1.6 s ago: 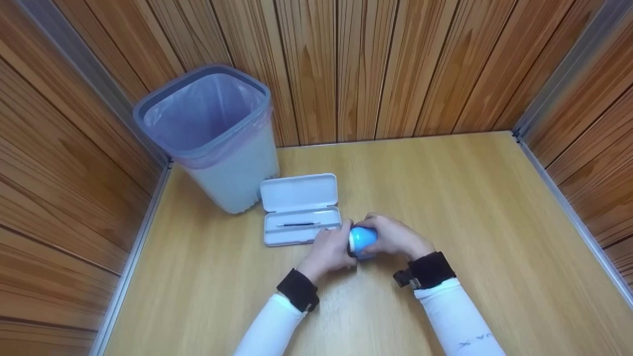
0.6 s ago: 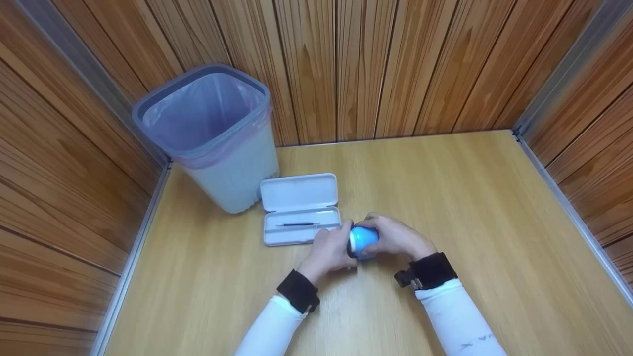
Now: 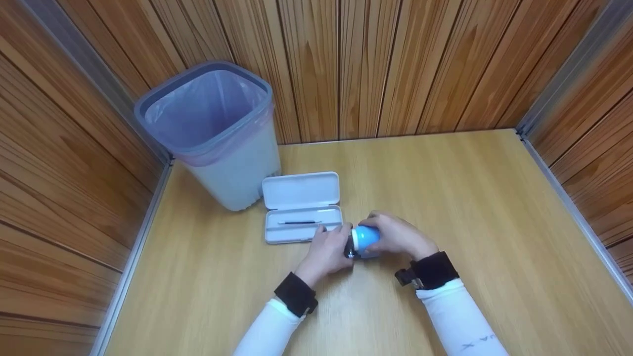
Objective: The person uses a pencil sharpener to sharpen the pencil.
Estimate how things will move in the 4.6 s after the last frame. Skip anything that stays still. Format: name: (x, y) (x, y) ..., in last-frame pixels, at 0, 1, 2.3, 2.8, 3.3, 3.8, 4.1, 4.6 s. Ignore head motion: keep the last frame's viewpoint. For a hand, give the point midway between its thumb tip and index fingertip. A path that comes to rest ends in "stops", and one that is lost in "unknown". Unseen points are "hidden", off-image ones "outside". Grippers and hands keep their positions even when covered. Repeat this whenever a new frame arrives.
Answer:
translucent gray shavings drawer: (351, 250) (349, 247) (268, 154) (218, 123) (204, 114) (208, 113) (217, 124) (228, 114)
left hand: (357, 245) (351, 250) (270, 156) (224, 121) (207, 115) (208, 105) (217, 107) (227, 107)

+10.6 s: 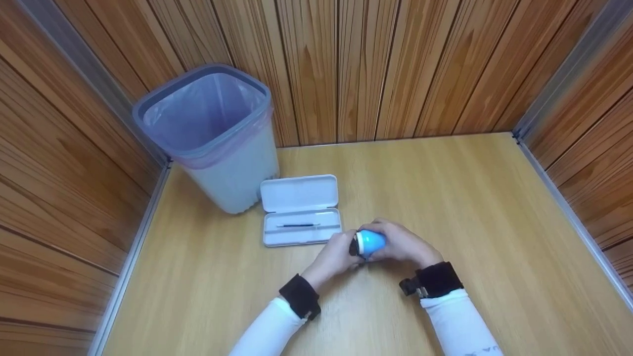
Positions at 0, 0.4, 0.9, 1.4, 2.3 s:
blue pencil sharpener: (370, 243) (370, 243) (371, 241) (373, 231) (372, 204)
left hand: (367, 249) (368, 249) (369, 243) (369, 230) (367, 203)
right hand: (367, 245) (368, 244) (371, 244) (376, 231) (376, 203)

